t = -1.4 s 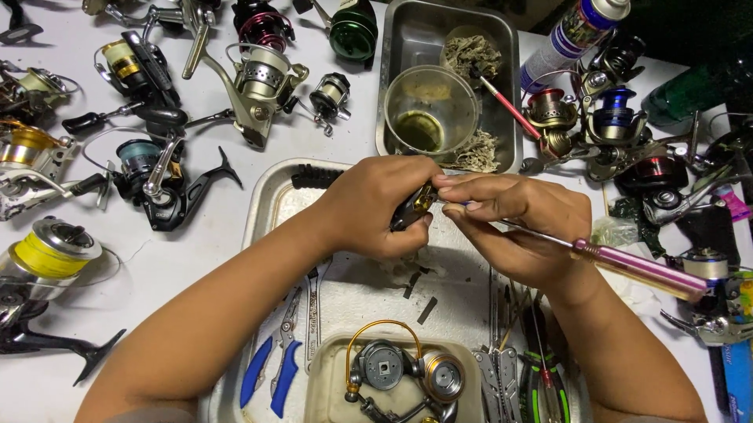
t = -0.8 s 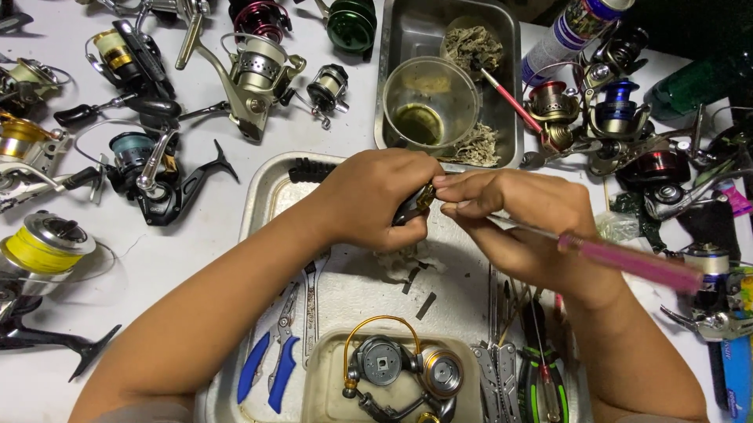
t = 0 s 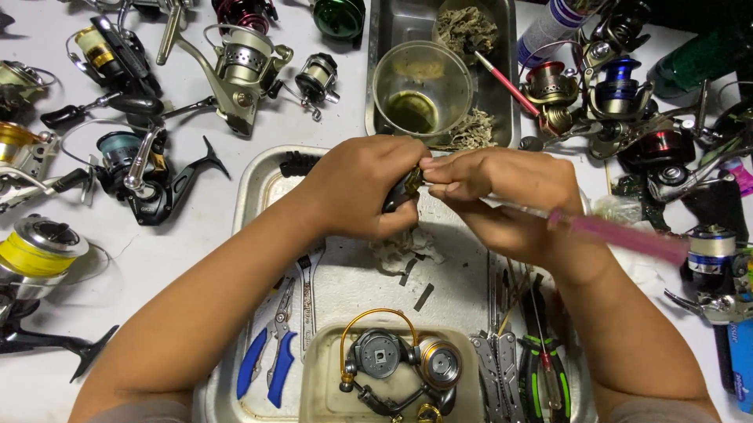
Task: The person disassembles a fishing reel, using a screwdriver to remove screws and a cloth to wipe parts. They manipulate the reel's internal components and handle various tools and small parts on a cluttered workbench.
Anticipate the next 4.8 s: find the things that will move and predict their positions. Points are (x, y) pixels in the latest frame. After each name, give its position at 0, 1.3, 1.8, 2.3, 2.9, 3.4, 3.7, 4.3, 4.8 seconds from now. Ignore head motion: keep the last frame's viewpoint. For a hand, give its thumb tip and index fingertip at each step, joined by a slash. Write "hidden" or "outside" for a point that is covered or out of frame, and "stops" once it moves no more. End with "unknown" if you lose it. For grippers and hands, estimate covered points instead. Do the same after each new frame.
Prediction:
black and gold fishing reel body: (404, 189) (392, 167) (385, 168) (385, 177) (376, 171) (386, 172) (402, 185) (412, 189) (417, 191)
pink-handled screwdriver: (558, 219) outside (581, 343) (536, 358) (523, 357) stops
crumpled stained white rag: (401, 249) (401, 249) (401, 249) (401, 249) (401, 249) (463, 265) (441, 221) (439, 236) (444, 239)
left hand: (410, 202)/(418, 173) (403, 185)/(411, 155) (400, 183)/(409, 161) (403, 192)/(410, 170) (405, 188)/(406, 161) (411, 191)/(419, 155) (414, 200)/(428, 161) (425, 200)/(427, 161) (426, 200)/(416, 162)
right hand: (433, 205)/(457, 206) (612, 196)/(597, 192) (556, 315)/(546, 288) (534, 325)/(517, 306) (438, 265)/(439, 255) (454, 221)/(474, 218) (440, 193)/(438, 176) (433, 183)/(435, 177) (443, 191)/(444, 189)

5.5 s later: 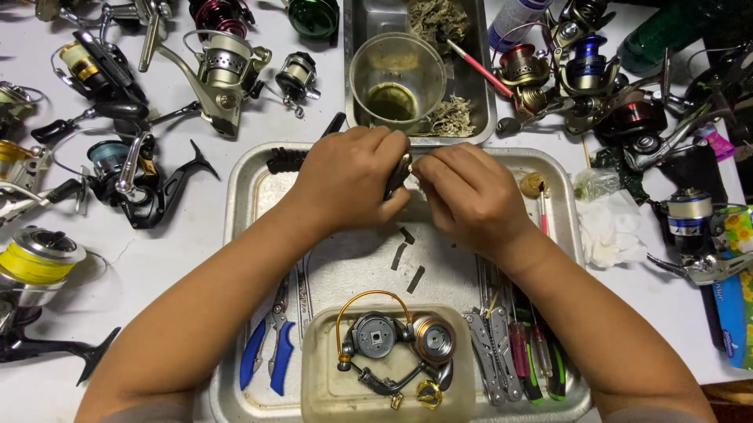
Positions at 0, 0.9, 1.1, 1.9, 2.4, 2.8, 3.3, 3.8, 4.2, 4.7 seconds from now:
black and gold fishing reel body: (398, 175) (408, 177) (408, 179) (407, 177) (396, 181) (382, 177) (366, 165) (370, 168) (378, 186) (381, 184)
crumpled stained white rag: (421, 188) (432, 223) (422, 235) (427, 231) (438, 222) (437, 212) (401, 253) stops
left hand: (404, 188)/(392, 159) (409, 187)/(400, 156) (406, 181)/(396, 158) (402, 185)/(394, 157) (413, 190)/(415, 157) (404, 186)/(413, 155) (388, 170)/(389, 148) (394, 173)/(389, 151) (396, 192)/(405, 170) (397, 188)/(406, 169)
right hand: (421, 163)/(413, 171) (428, 175)/(424, 178) (421, 178)/(420, 179) (418, 177)/(416, 183) (439, 174)/(435, 179) (460, 156)/(445, 163) (515, 160)/(486, 145) (590, 272)/(578, 263) (508, 344)/(510, 319) (512, 355)/(514, 312)

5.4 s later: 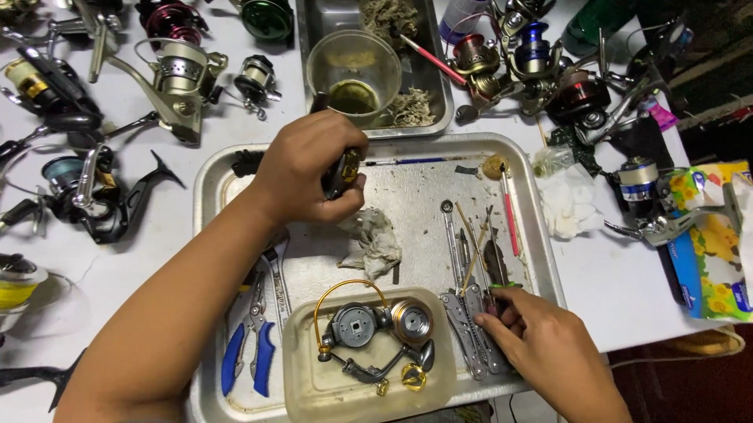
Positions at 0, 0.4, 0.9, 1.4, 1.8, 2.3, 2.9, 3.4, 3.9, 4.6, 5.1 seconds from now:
black and gold fishing reel body: (342, 172) (340, 170) (345, 172) (356, 166) (360, 171) (369, 184) (375, 186) stops
pink-handled screwdriver: (489, 298) (489, 306) (517, 258) (459, 187) (452, 178) (469, 207) (476, 204) (479, 206) (475, 211) (471, 210) (469, 212)
left hand: (359, 176)/(364, 154) (357, 173)/(361, 150) (359, 176)/(366, 148) (365, 177)/(367, 140) (367, 181)/(365, 146) (375, 189)/(369, 156) (370, 162)/(370, 169) (377, 180)/(371, 170) (362, 165)/(368, 170) (366, 164)/(366, 172) (366, 176)/(366, 170)
right hand: (480, 324)/(490, 294) (490, 331)/(491, 306) (535, 278)/(512, 261) (482, 214)/(460, 189) (477, 211)/(460, 187) (483, 239)/(452, 210) (481, 241)/(440, 205) (479, 243)/(440, 207) (474, 243)/(438, 207) (479, 252)/(438, 207) (479, 250)/(440, 208)

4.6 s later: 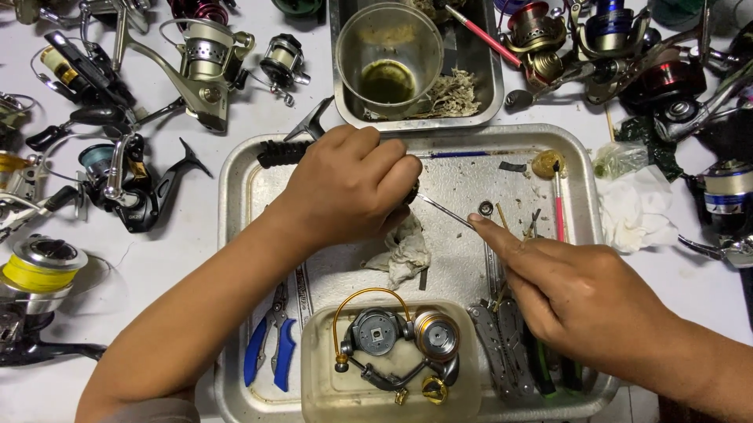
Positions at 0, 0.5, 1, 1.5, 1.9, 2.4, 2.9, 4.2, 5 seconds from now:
black and gold fishing reel body: (405, 194) (404, 192) (393, 189) (386, 193) (389, 195) (401, 203) (398, 195) (375, 193) (359, 167)
pink-handled screwdriver: (512, 247) (510, 246) (517, 242) (514, 250) (516, 253) (523, 258) (509, 247) (563, 232) (483, 270)
left hand: (393, 167)/(392, 176) (393, 179)/(393, 173) (406, 202)/(402, 162) (408, 205)/(398, 164) (409, 207)/(399, 166) (398, 168)/(395, 180) (406, 201)/(395, 169) (398, 195)/(395, 171) (384, 173)/(379, 134)
right hand: (517, 271)/(473, 220) (518, 269)/(476, 220) (518, 270)/(483, 205) (520, 273)/(476, 216) (522, 280)/(479, 221) (530, 279)/(477, 228) (523, 283)/(470, 218) (591, 261)/(548, 215) (487, 290)/(471, 247)

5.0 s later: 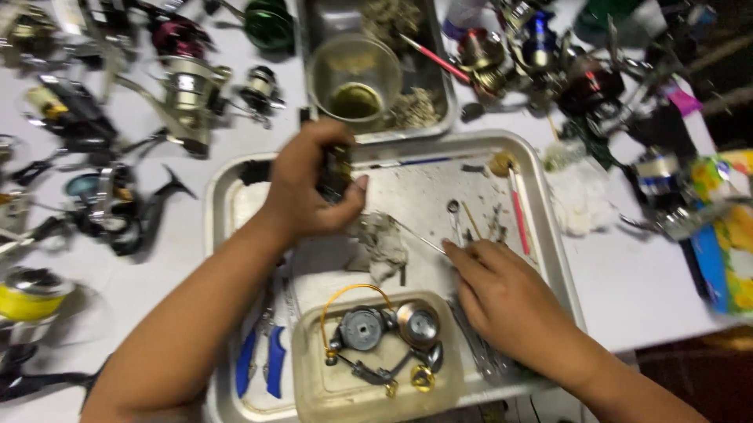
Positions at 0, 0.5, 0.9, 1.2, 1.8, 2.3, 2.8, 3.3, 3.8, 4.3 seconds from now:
black and gold fishing reel body: (335, 173) (325, 164) (329, 158) (332, 166) (327, 168) (340, 175) (361, 195) (365, 199) (370, 205) (372, 202)
pink-handled screwdriver: (456, 261) (434, 287) stops
screwdriver with red and clear handle: (506, 320) (506, 320) (506, 320) (512, 313) (521, 302) (589, 291) (503, 249) stops
left hand: (358, 176)/(350, 143) (352, 157)/(333, 143) (354, 159)/(318, 150) (359, 164)/(357, 140) (353, 169)/(346, 151) (362, 175)/(362, 156) (374, 201)/(374, 172) (373, 206)/(375, 173) (382, 213)/(374, 179) (379, 202)/(371, 180)
right hand: (461, 278)/(443, 240) (509, 271)/(507, 242) (523, 294)/(525, 290) (510, 313)/(528, 306) (528, 321)/(529, 298) (607, 315)/(587, 271) (514, 276)/(497, 236) (509, 268)/(493, 238) (519, 280)/(494, 236) (534, 280)/(493, 237)

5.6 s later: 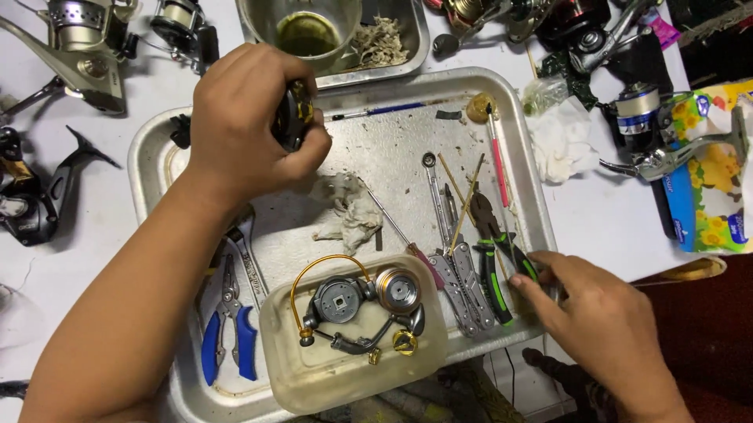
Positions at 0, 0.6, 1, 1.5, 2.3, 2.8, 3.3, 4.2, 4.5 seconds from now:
black and gold fishing reel body: (293, 115) (193, 61) (51, 85) (62, 138) (219, 120) (227, 120) (241, 134) (221, 130) (224, 131)
screwdriver with red and clear handle: (518, 261) (507, 269) (500, 275) stops
left hand: (312, 117)/(306, 86) (233, 57)/(214, 37) (101, 68)/(78, 55) (101, 122)/(83, 102) (235, 140)/(229, 116) (241, 138)/(231, 119) (254, 149)/(241, 130) (241, 150)/(232, 120) (246, 144)/(225, 123)
right hand: (518, 286)/(533, 258) (439, 213)/(431, 195) (387, 161)/(360, 145) (264, 124)/(262, 121) (279, 132)/(282, 133) (277, 134)/(279, 132) (270, 121)/(263, 122) (257, 122)/(252, 121) (250, 122)/(244, 121)

